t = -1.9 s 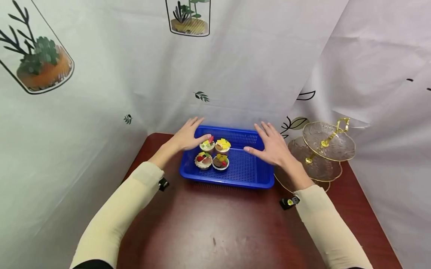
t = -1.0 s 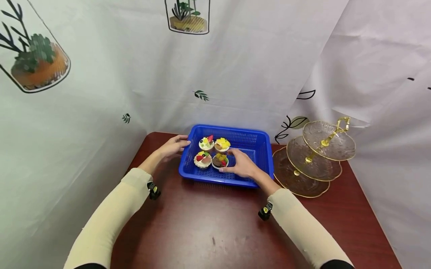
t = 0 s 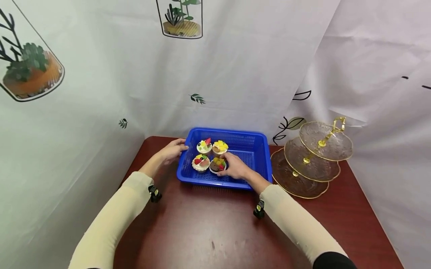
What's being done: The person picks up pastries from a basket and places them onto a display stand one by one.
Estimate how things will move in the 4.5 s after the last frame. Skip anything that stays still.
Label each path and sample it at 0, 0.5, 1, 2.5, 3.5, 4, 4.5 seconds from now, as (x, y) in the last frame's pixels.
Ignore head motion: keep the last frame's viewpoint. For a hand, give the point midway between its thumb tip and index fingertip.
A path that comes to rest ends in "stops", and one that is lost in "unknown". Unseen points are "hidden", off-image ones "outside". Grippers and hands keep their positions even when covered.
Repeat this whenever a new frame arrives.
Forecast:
chocolate cupcake with fruit topping: (218, 165) (217, 167) (218, 168) (261, 154) (323, 143) (343, 144) (349, 145)
right hand: (215, 168) (214, 170) (215, 171) (260, 157) (325, 146) (349, 146) (352, 148)

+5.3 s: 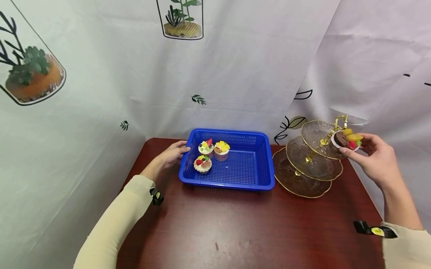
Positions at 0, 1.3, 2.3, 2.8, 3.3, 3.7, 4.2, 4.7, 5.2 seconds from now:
right hand: (350, 144) (358, 137) (323, 123) (272, 127) (238, 141) (221, 146) (205, 153) (198, 158) (198, 163)

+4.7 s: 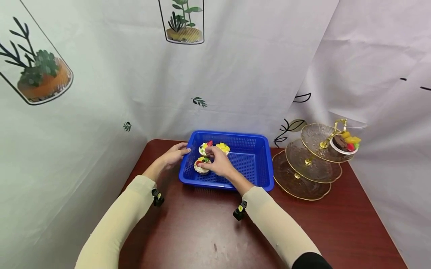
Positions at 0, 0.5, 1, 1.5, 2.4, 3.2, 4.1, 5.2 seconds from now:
cream cupcake with strawberry and pink wafer: (202, 165) (202, 165) (202, 165) (202, 166) (199, 171) (199, 172) (209, 164) (240, 151)
right hand: (198, 159) (198, 164) (199, 166) (199, 168) (197, 174) (197, 174) (206, 164) (241, 153)

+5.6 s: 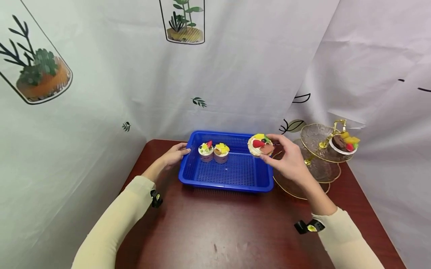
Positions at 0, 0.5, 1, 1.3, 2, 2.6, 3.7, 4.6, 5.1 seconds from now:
cream cupcake with strawberry and pink wafer: (260, 146) (289, 139) (310, 135) (315, 137) (320, 141) stops
right hand: (262, 147) (292, 140) (313, 136) (320, 137) (325, 142) (327, 142) (324, 145) (309, 139) (250, 135)

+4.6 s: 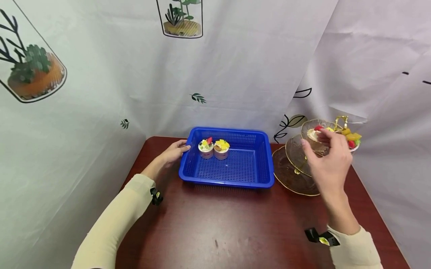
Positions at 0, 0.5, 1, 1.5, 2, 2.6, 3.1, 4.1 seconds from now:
pink cupcake with yellow mango topping: (222, 149) (222, 149) (222, 149) (222, 149) (221, 149) (222, 150) (229, 150) (288, 161)
right hand: (310, 135) (250, 131) (229, 132) (220, 139) (219, 147) (219, 150) (226, 149) (289, 163)

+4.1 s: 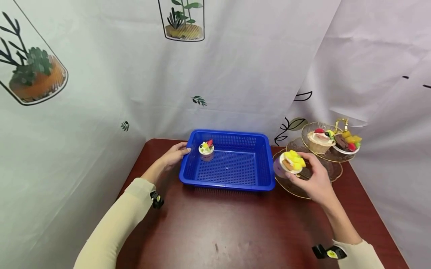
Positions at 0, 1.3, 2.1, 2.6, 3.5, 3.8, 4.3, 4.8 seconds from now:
pink cupcake with yellow mango topping: (290, 164) (332, 177) (331, 171) (325, 166) stops
right hand: (290, 166) (336, 177) (337, 172) (331, 165) (336, 170) (338, 174) (306, 175) (259, 167)

